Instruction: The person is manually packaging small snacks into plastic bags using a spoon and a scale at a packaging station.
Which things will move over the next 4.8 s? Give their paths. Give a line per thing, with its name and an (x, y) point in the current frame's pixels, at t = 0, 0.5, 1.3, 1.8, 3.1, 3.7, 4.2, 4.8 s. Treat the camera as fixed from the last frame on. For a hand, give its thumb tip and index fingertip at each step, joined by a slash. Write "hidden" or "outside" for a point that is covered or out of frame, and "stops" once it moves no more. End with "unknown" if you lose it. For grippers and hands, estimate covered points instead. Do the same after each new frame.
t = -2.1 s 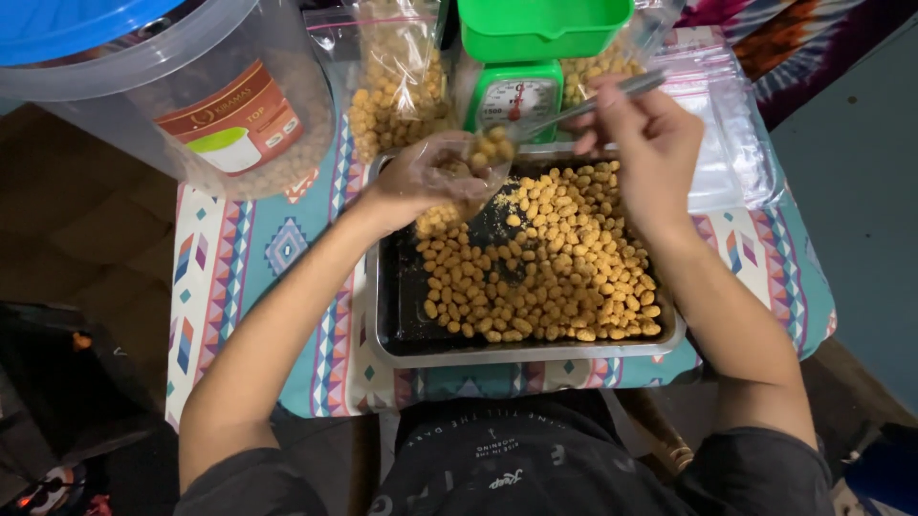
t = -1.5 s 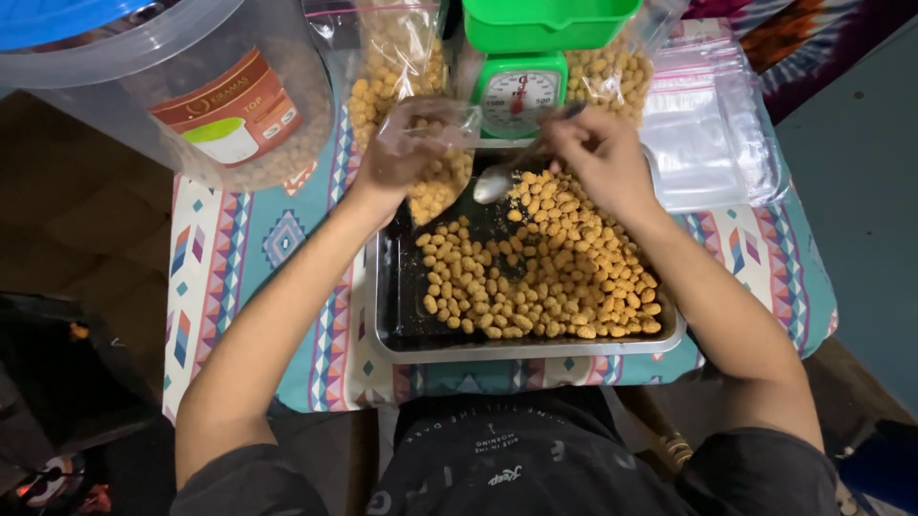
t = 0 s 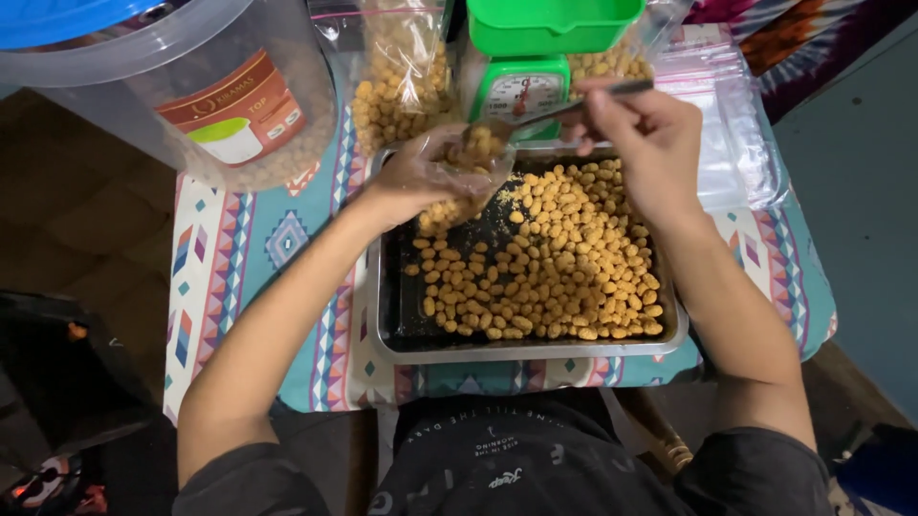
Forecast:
metal spoon: (559, 113) (536, 146) (546, 199) (591, 111) (553, 153) (530, 186) (561, 176) (544, 229)
clear zip bag of snacks: (462, 183) (440, 164) (450, 173) (457, 183) (440, 165) stops
left hand: (483, 200)/(480, 136) (456, 150)/(461, 119) (478, 169)/(471, 126) (482, 185)/(486, 143) (454, 148)/(452, 108) (449, 146)/(449, 107) (442, 152)/(452, 113) (461, 161)/(459, 113)
right hand: (591, 95)/(572, 94) (564, 122)/(552, 126) (560, 163)/(554, 174) (627, 68)/(615, 76) (573, 152)/(562, 143) (560, 178)/(545, 181) (591, 161)/(579, 159) (551, 203)/(545, 212)

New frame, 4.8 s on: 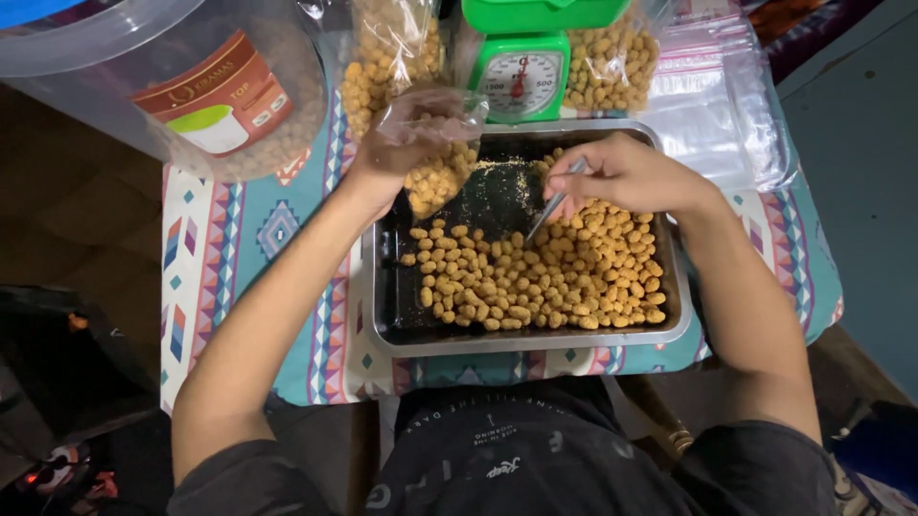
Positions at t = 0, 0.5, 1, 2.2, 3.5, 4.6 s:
metal spoon: (545, 215) (589, 157) (547, 87) (590, 149) (531, 196) (531, 196)
clear zip bag of snacks: (442, 152) (449, 162) (455, 169) (438, 154) (475, 166) (476, 150)
left hand: (458, 145)/(455, 95) (469, 166)/(476, 119) (477, 186)/(477, 119) (442, 116)/(457, 87) (477, 150)/(483, 109) (454, 112)/(448, 104)
right hand: (552, 189)/(546, 197) (619, 109)/(611, 114) (602, 58)/(582, 64) (616, 129)/(625, 118) (534, 125)/(525, 169) (505, 151)/(514, 150)

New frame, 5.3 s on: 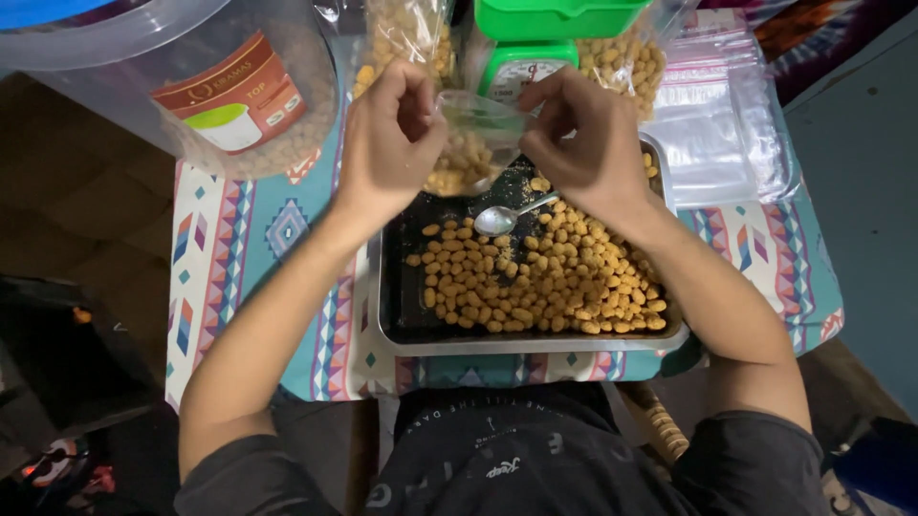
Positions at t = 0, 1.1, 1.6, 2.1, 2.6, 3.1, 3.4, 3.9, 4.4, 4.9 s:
clear zip bag of snacks: (470, 145) (490, 171) (491, 153) (481, 151) (474, 166) (476, 156) (473, 154) (474, 149) stops
left hand: (427, 128)/(431, 114) (452, 123)/(457, 111) (433, 125)/(430, 127) (445, 112)/(441, 120) (436, 124)/(430, 113) (440, 139)/(438, 123) (439, 132)/(428, 124) (447, 138)/(422, 111) (440, 127)/(433, 115) (439, 121)/(420, 100)
right hand: (539, 137)/(524, 119) (532, 130)/(539, 117) (543, 101)/(537, 110) (530, 134)/(526, 116) (541, 134)/(536, 122) (524, 145)/(536, 126) (522, 148)/(545, 125) (541, 106)/(550, 118) (527, 104)/(531, 100) (548, 103)/(536, 108)

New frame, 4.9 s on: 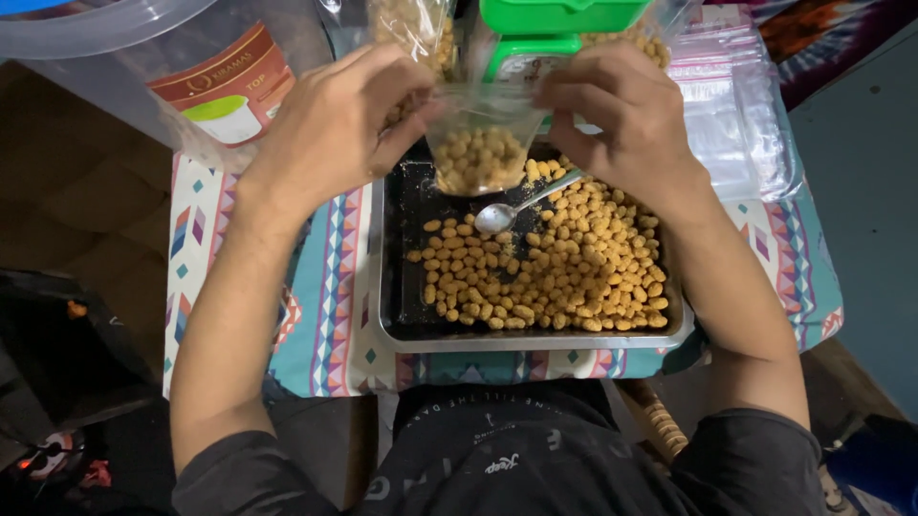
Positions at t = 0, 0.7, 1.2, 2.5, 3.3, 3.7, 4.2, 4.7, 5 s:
metal spoon: (542, 193) (542, 193) (542, 193) (542, 193) (562, 156) (586, 119) (533, 212) (574, 152) (578, 43)
clear zip bag of snacks: (480, 139) (481, 161) (483, 160) (488, 155) (464, 128) (466, 129) (461, 128) (464, 136) (462, 135)
left hand: (444, 115)/(425, 93) (455, 124)/(447, 122) (441, 125)/(447, 111) (500, 211)/(507, 133) (489, 127)/(485, 102) (488, 129)/(488, 107) (484, 124)/(481, 110) (486, 139)/(482, 123) (484, 142)/(488, 128)
right hand: (555, 98)/(542, 103) (526, 137)/(530, 120) (529, 132)/(531, 135) (589, 147)/(592, 150) (603, 133)/(603, 130) (626, 89)/(610, 96) (551, 174)/(540, 183) (616, 80)/(606, 100) outside

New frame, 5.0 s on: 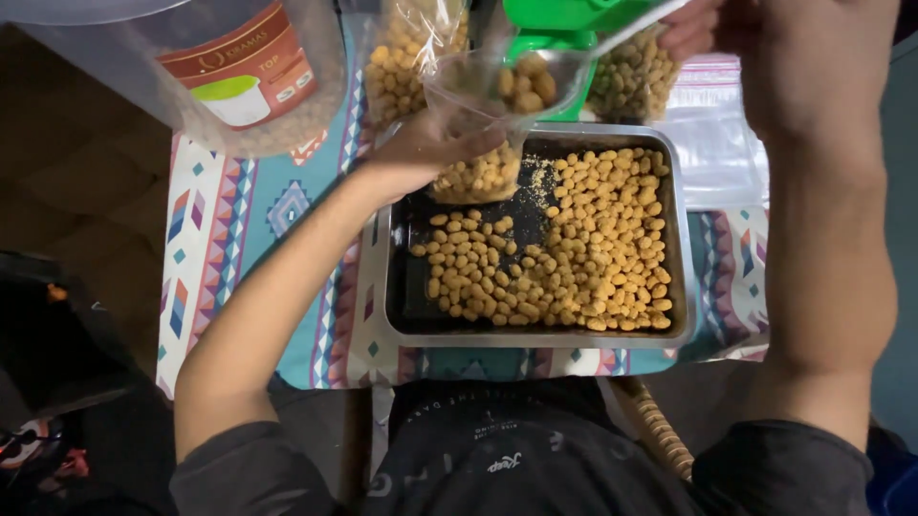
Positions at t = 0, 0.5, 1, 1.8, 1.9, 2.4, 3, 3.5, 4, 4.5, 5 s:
metal spoon: (610, 43) (642, 51) (553, 159) (622, 84) (638, 46) (689, 33) (641, 176) (594, 193) stops
left hand: (503, 139)/(501, 126) (500, 139)/(503, 131) (505, 116)/(497, 106) (504, 129)/(507, 121) (504, 132)/(505, 121) (506, 131)/(505, 118) (508, 132)/(511, 114) (489, 98)/(498, 109) (486, 100)/(501, 102) (481, 100)/(494, 101) (480, 108)/(490, 104)
right hand: outside (755, 61)/(725, 49) (580, 109)/(571, 129) (685, 9)/(666, 37) outside/(682, 12) (812, 13)/(772, 22) (708, 135)/(705, 145) (802, 250)/(739, 272) unknown

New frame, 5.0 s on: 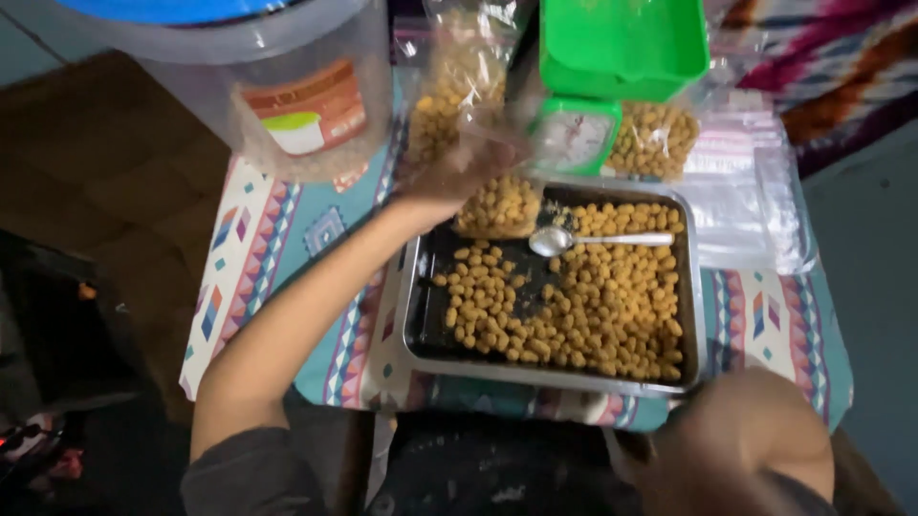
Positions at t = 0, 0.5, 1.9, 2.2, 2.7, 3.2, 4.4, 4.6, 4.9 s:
clear zip bag of snacks: (501, 178) (508, 192) (525, 206) (523, 205) stops
left hand: (514, 161)/(522, 158) (518, 185)/(529, 148) (503, 190)/(482, 170) (504, 185)/(484, 169) (485, 190)/(473, 167) (491, 188)/(469, 169) (491, 175)/(488, 164) (477, 171)/(485, 157) (469, 167)/(475, 151)
right hand: (673, 274)/(680, 271) (547, 183)/(544, 160) (567, 196)/(590, 192) (603, 190)/(600, 188) (564, 187)/(582, 192) (569, 185)/(584, 189) (578, 173)/(583, 174) (581, 173)/(583, 168) (574, 181)/(582, 180)

